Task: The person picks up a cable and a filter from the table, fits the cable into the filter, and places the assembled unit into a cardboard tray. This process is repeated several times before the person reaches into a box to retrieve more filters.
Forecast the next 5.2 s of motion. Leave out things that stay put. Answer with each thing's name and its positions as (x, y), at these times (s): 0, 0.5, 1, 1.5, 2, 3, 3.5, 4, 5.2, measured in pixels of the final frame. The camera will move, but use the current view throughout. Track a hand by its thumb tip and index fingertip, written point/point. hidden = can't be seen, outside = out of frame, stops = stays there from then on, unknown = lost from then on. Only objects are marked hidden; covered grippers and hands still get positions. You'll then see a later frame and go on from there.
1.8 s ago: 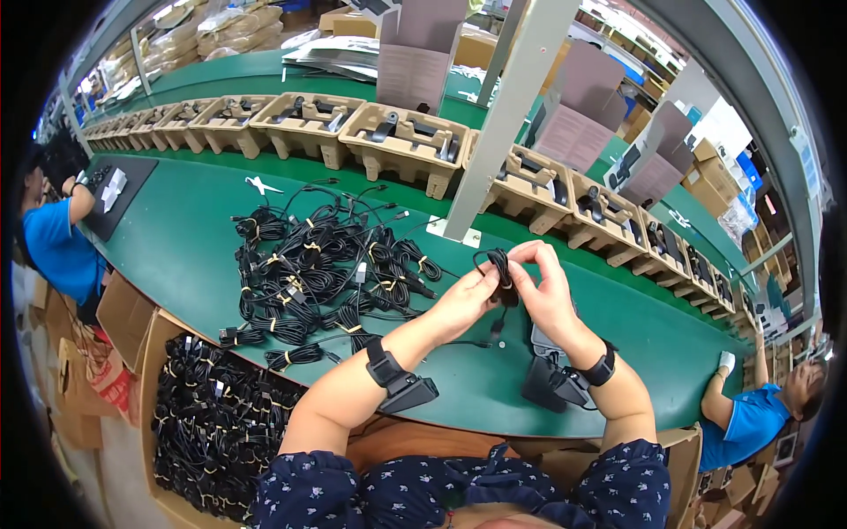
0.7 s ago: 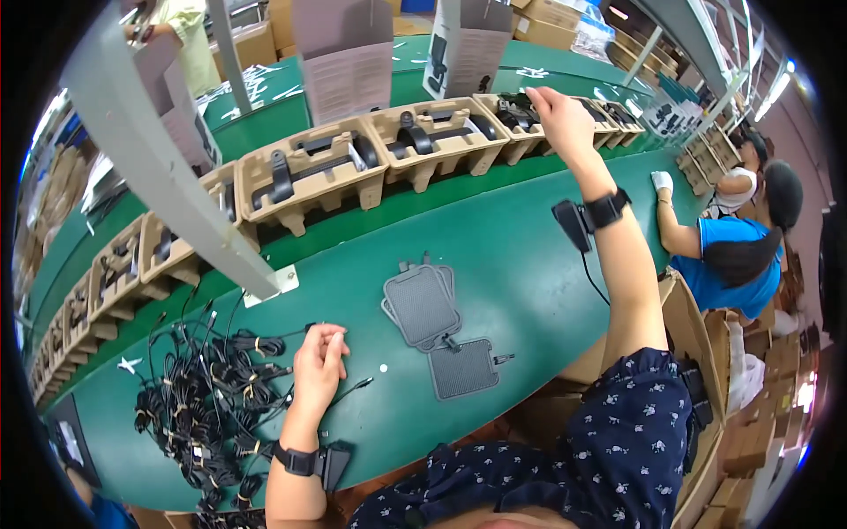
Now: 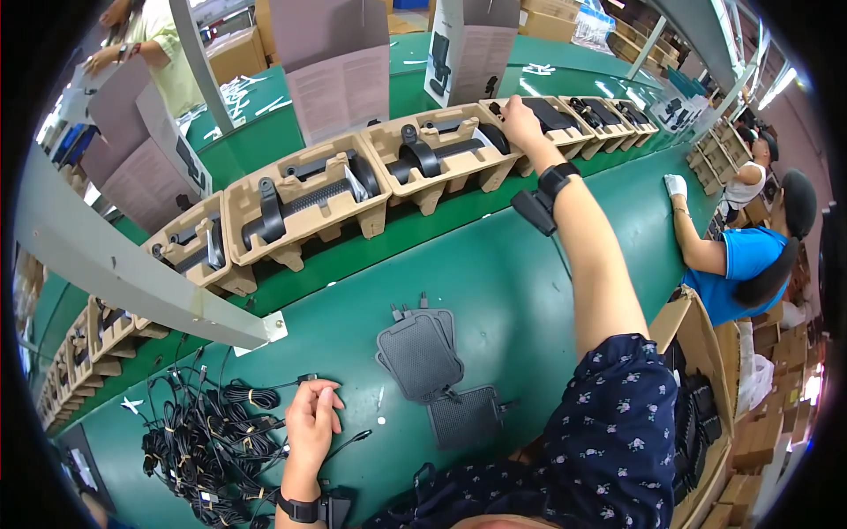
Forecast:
coiled black USB cable: (253, 395) (253, 395) (253, 395) (253, 395) (258, 393) (269, 385) (277, 410) (241, 394) (467, 122)
black square filter pad: (421, 354) (421, 354) (421, 354) (414, 365) (410, 322) (469, 124) (441, 189) stops
black square filter pad: hidden hidden hidden hidden (399, 327) (407, 269) stops
left hand: (329, 389)/(336, 388) (318, 394)/(326, 392) (332, 388)/(335, 383) (248, 400)/(244, 379) (255, 397)/(245, 376) (285, 391)/(263, 377) (285, 403)/(244, 378) (247, 411)/(270, 365) (309, 394)/(311, 387)
right hand: (502, 108)/(512, 107) (507, 111)/(507, 105) (452, 181)/(427, 168) (429, 359)/(374, 344) (423, 294)/(424, 279) (486, 122)/(496, 102) (316, 390)/(270, 369) (270, 393)/(264, 371) (475, 116)/(475, 100)

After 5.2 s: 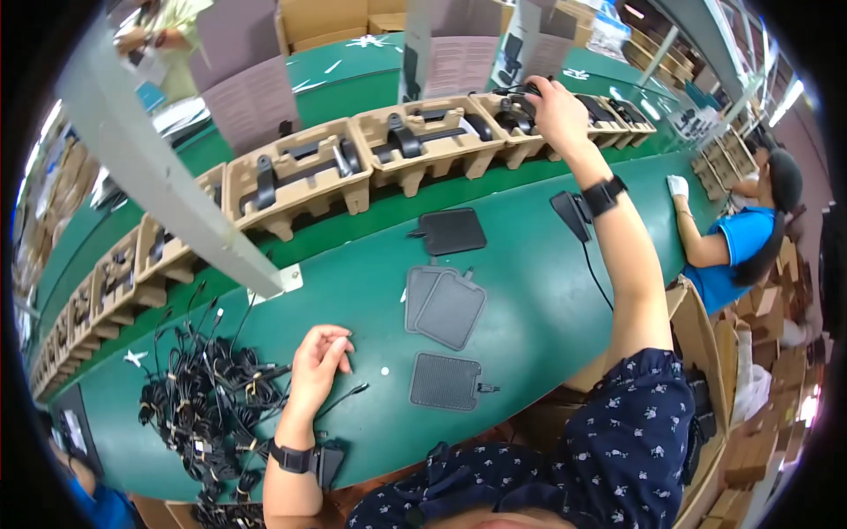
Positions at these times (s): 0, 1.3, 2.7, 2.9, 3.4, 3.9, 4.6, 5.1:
black square filter pad: (453, 231) (453, 231) (448, 191) (484, 127) (495, 113) (461, 115) (476, 118) (476, 118)
left hand: (348, 342)/(350, 335) (353, 340)/(357, 336) (290, 327)/(289, 322) (292, 331)/(291, 327) (283, 337)/(284, 333) (289, 331)/(287, 328) (341, 307)/(321, 283) (320, 318)/(317, 311)
right hand: (532, 98)/(533, 84) (507, 113)/(514, 108) (467, 179)/(468, 167) (503, 114)/(504, 108) (480, 87)/(483, 81) (468, 117)/(461, 104) (232, 376)/(214, 340) (240, 317)/(201, 308)

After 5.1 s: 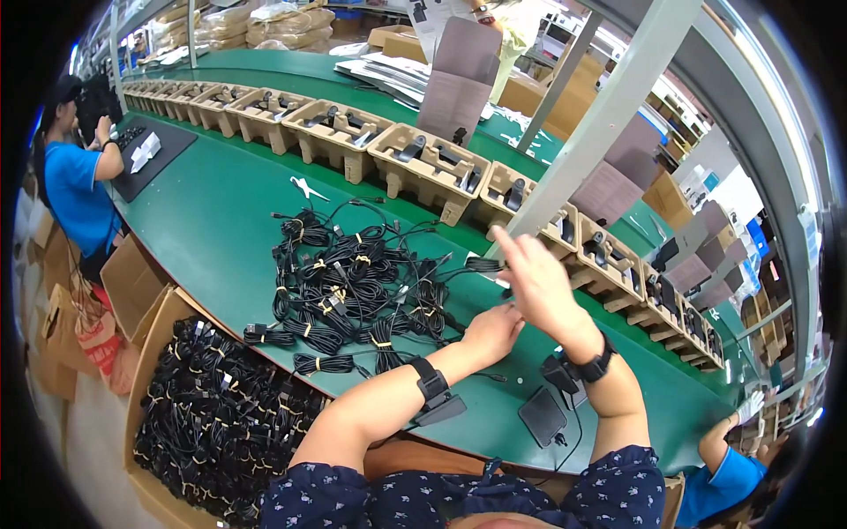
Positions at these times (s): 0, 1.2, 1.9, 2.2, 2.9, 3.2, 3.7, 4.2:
coiled black USB cable: (487, 266) (552, 332) (646, 292) (672, 291) hidden hidden hidden hidden
black square filter pad: (595, 376) (595, 376) (595, 376) (595, 376) (595, 376) (595, 376) (559, 359) (609, 299)
left hand: (520, 325)/(520, 319) (541, 324)/(549, 328) (504, 327)/(506, 316) (498, 326)/(497, 319) (484, 319)/(482, 314) (480, 315)/(480, 311) (481, 317)/(483, 313) (393, 274)/(383, 260)
right hand: (509, 273)/(503, 239) (553, 342)/(567, 320) (649, 306)/(654, 294) (683, 286)/(685, 286) (644, 279)/(651, 282) (647, 280)/(651, 278) (555, 388)/(551, 344) (614, 306)/(621, 302)

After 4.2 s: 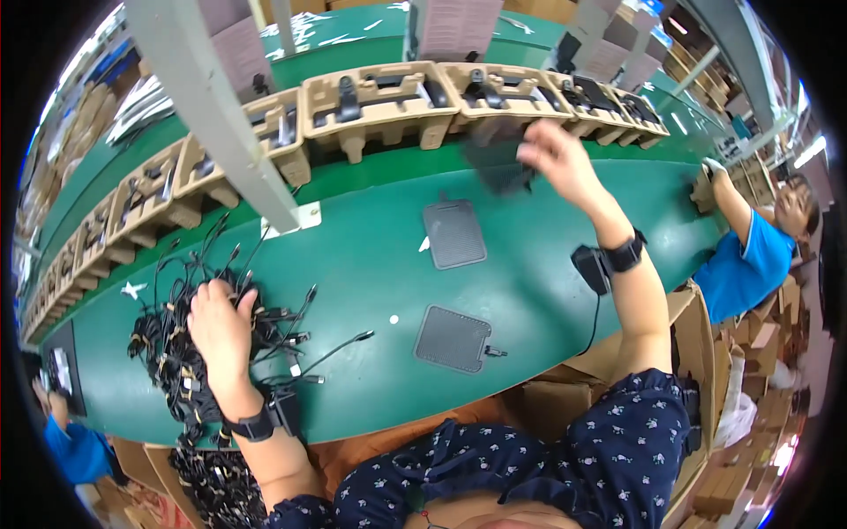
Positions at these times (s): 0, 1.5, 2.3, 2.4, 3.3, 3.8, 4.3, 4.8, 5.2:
coiled black USB cable: hidden (260, 267) (335, 215) (355, 240) (350, 336) (504, 79) (493, 90) hidden hidden
black square filter pad: (500, 155) (518, 87) stops
left hand: (248, 296)/(227, 293) (232, 253)/(223, 249) (299, 296)/(276, 283) (288, 299)/(237, 285) (355, 326)/(372, 357) (290, 277)/(305, 276) (283, 279)/(297, 279) (278, 287)/(289, 284) (279, 276)/(290, 274)
right hand: (523, 152)/(530, 142) (233, 245)/(238, 248) (336, 226)/(340, 197) (361, 259)/(353, 228) (368, 346)/(343, 312) (507, 68)/(517, 68) (488, 77)/(502, 73) (489, 82)/(493, 75) (496, 81)/(493, 72)

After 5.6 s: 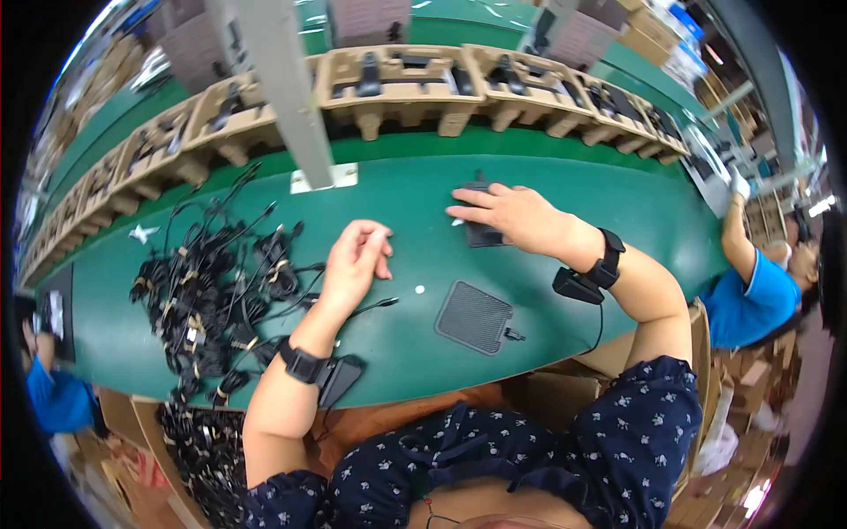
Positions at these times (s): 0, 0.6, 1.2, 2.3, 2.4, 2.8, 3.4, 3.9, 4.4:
coiled black USB cable: hidden hidden hidden (182, 278) (186, 272) (295, 114) (411, 134) (398, 179) (357, 242)
black square filter pad: (484, 217) (525, 223) (551, 72) hidden hidden hidden (554, 87) stops
left hand: (382, 233)/(388, 234) (297, 267)/(262, 253) (276, 274)/(247, 256) (315, 204)/(311, 192) (306, 209)/(314, 199) (335, 203)/(323, 193) (418, 292)/(432, 265) (359, 245)/(371, 212) (347, 242)/(355, 229)
right hand: (506, 232)/(457, 213) (509, 218)/(516, 198) (565, 64)/(577, 63) (215, 281)/(192, 277) (215, 279)/(197, 271) (287, 118)/(284, 122) (400, 118)/(384, 129) (384, 194)/(384, 177) (375, 258)/(349, 219)

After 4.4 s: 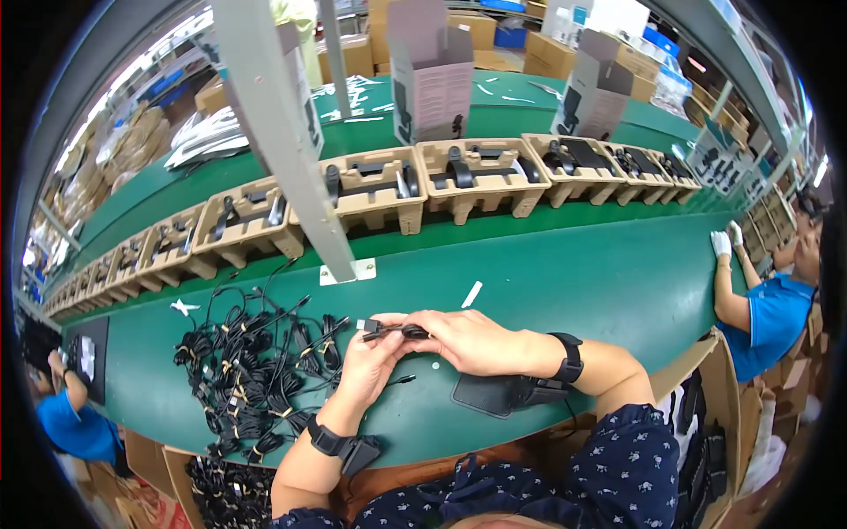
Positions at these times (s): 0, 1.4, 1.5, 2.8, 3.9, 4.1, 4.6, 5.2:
coiled black USB cable: (409, 331) (537, 146) (535, 147) hidden hidden hidden hidden hidden
black square filter pad: (484, 391) (484, 391) (484, 391) (484, 391) (484, 391) (407, 411) (412, 358) (423, 297)
left hand: (400, 331)/(406, 317) (375, 339)/(375, 328) (372, 339)/(373, 328) (332, 335)/(332, 326) (339, 342)/(341, 335) (342, 341)/(343, 335) (284, 321)/(276, 308) (280, 335)/(268, 316)
right hand: (425, 344)/(402, 312) (535, 147)/(539, 145) (535, 149)/(537, 147) (533, 153)/(544, 155) (412, 360)/(386, 319) (422, 439)/(373, 390) (410, 371)/(401, 318) (437, 309)/(435, 290)

